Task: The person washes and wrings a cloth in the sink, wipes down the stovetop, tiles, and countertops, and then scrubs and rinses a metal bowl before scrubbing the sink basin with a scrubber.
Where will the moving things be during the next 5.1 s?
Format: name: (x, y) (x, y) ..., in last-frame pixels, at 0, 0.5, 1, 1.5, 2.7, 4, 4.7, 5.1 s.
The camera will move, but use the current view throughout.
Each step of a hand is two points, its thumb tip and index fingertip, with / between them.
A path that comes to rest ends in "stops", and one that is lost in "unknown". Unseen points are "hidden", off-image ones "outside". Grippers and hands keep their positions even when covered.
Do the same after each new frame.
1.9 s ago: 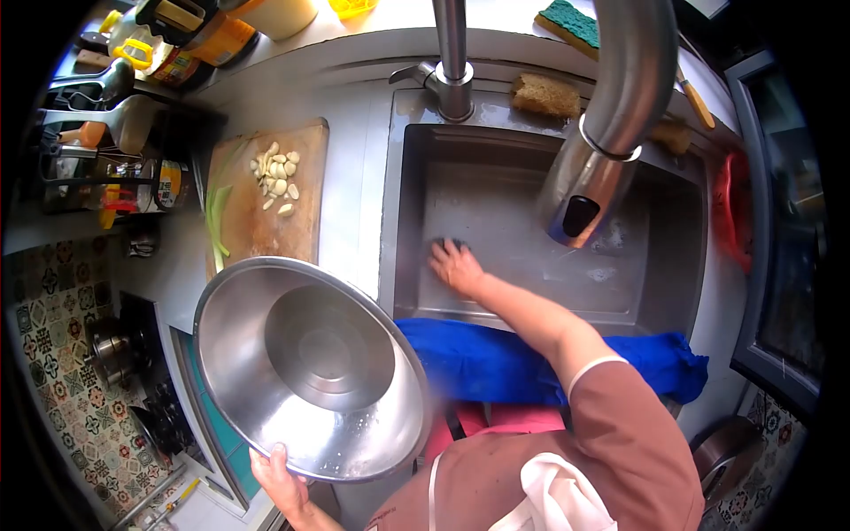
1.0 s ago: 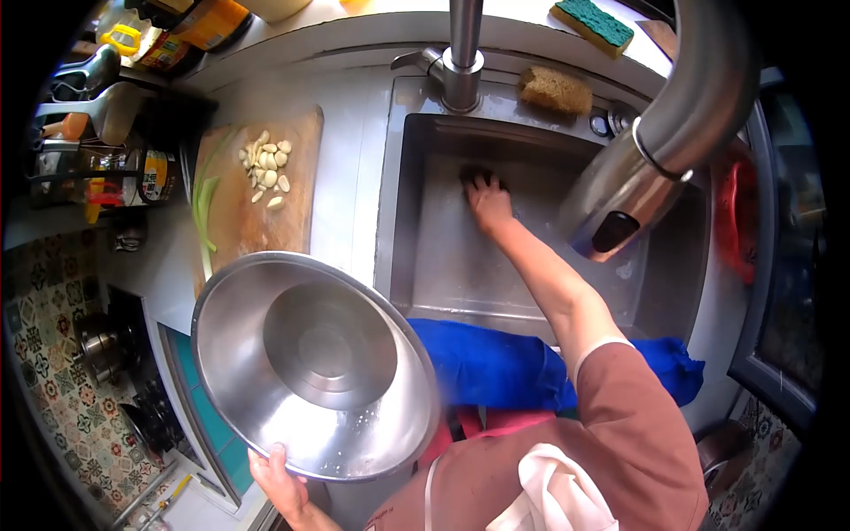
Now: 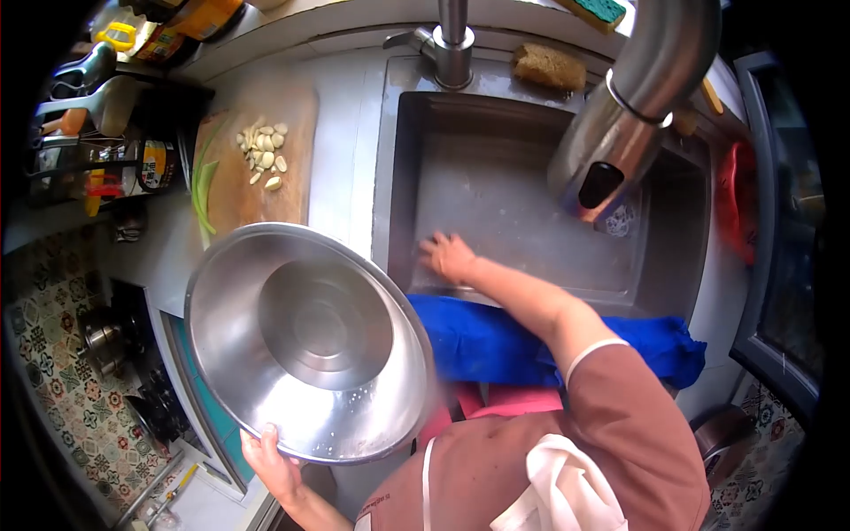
stainless steel bowl: (309, 342) (341, 332) (357, 315) (391, 296) (517, 220) (585, 249) (544, 239) (519, 232)
steel wool scrubber: (433, 252) (443, 223) (452, 244) (613, 235) (624, 254) (617, 277) stops
left hand: (271, 427)/(257, 406) (293, 417)/(277, 393) (311, 411)/(293, 384) (331, 387)/(316, 365) (493, 314)/(500, 308) (573, 375)/(584, 382) (399, 38)/(397, 33) (389, 30)/(387, 20)
right hand: (440, 260)/(424, 250) (470, 243)/(453, 235) (485, 264)/(476, 262) (617, 265)/(605, 252) (674, 271)/(662, 256) (662, 255)/(639, 242) (619, 242)/(612, 227) (588, 222)/(569, 213)

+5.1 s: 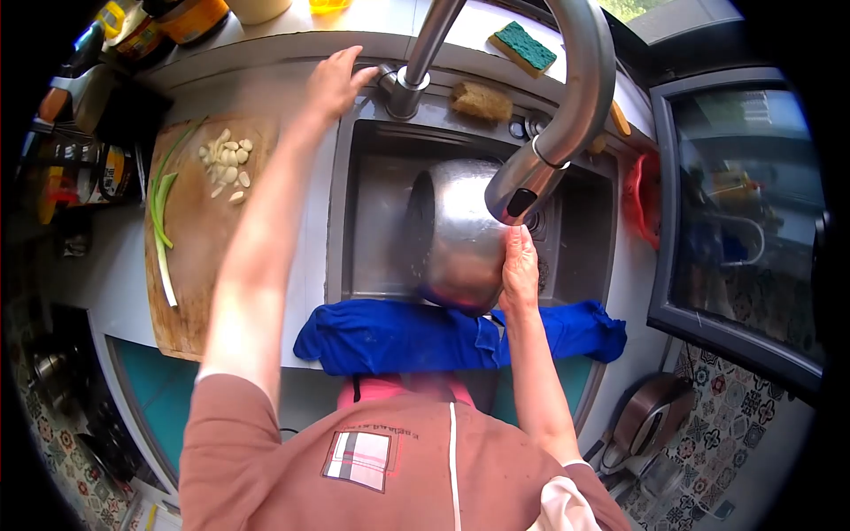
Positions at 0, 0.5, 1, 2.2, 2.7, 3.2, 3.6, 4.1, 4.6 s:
stainless steel bowl: (461, 236) (448, 241) (474, 231) (467, 211) (464, 237) (469, 220) (462, 234) (485, 239) (501, 231)
tan rectangular loofah sponge: (482, 102) (482, 102) (482, 102) (482, 102) (482, 102) (482, 102) (482, 102) (482, 102) (489, 140)
left hand: (365, 67)/(363, 57) (454, 171)/(448, 172) (440, 147)/(452, 152) (466, 243)/(459, 211) (430, 160)/(442, 168) (408, 225)/(407, 220) (403, 245)/(403, 238) (439, 207)/(431, 191) (491, 151)/(499, 134)
right hand: (514, 226)/(498, 220) (486, 242)/(473, 246) (520, 241)/(512, 244) (519, 212)/(512, 203) (505, 233)/(496, 223) (429, 270)/(439, 268) (514, 246)/(529, 226) (515, 294)/(521, 278) (521, 288)/(540, 273)

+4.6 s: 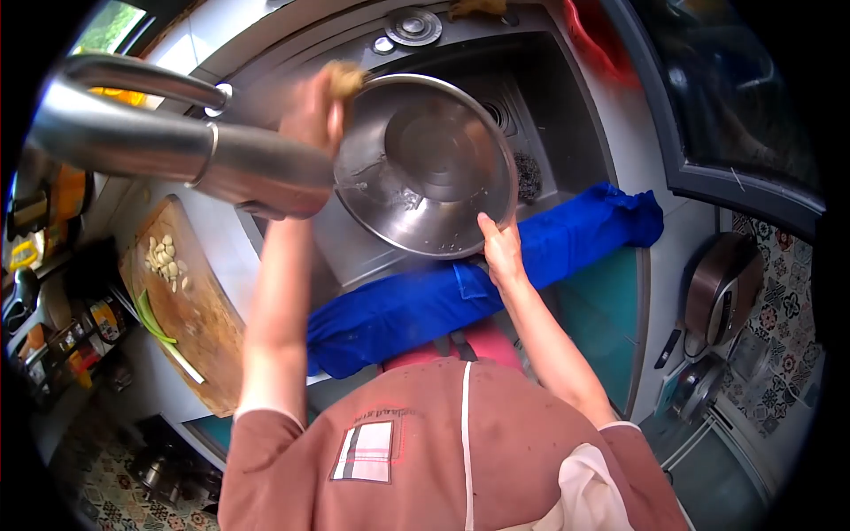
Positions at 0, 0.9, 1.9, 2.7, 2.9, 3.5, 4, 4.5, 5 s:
stainless steel bowl: (425, 163) (415, 156) (436, 163) (466, 167) (422, 166) (391, 177) (379, 192) (385, 186) (385, 186)
tan rectangular loofah sponge: (344, 82) (447, 205) (483, 241) (370, 213) (362, 216) (336, 228) (310, 241) hidden hidden
left hand: (336, 100)/(330, 78) (442, 221)/(439, 201) (458, 258)/(472, 242) (388, 213)/(370, 208) (415, 227)/(401, 223) (352, 235)/(335, 220) (322, 249)/(294, 226) (336, 182)/(337, 170) (354, 152)/(369, 151)
right hand: (480, 216)/(500, 186) (483, 191)/(487, 176) (508, 216)/(514, 170) (524, 193)/(534, 163) (472, 166)/(487, 128) (460, 195)/(475, 179) (417, 173)/(419, 179) (343, 139)/(334, 156) (313, 135)/(326, 143)

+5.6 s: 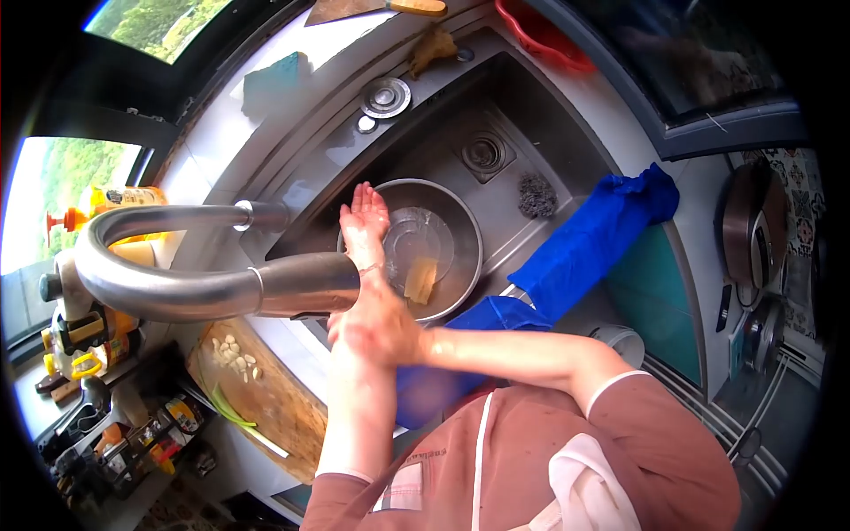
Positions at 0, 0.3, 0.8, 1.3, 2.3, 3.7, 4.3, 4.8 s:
left hand: (343, 205)/(360, 186) (362, 204)/(386, 195) (395, 254)/(411, 256) (390, 244)/(406, 242) (351, 245)/(353, 227) (465, 300)/(461, 284) (474, 281)/(468, 265) (470, 275)/(465, 260)
right hand: (347, 336)/(334, 327) (348, 257)/(352, 258) (332, 242)/(334, 239) (348, 247)/(351, 243) (344, 298)/(343, 303) (502, 159)/(498, 145) stops

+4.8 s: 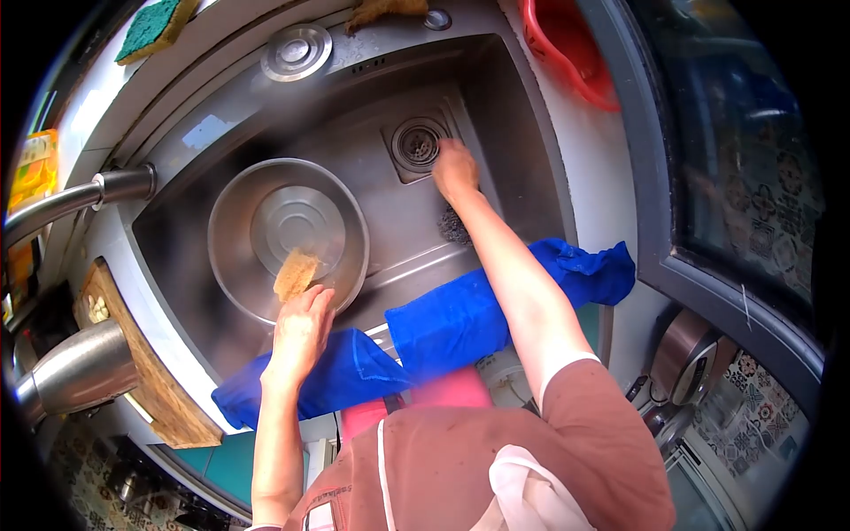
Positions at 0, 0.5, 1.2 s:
right hand: (441, 157)/(444, 150) (401, 168)/(407, 142) (418, 158)/(422, 153)

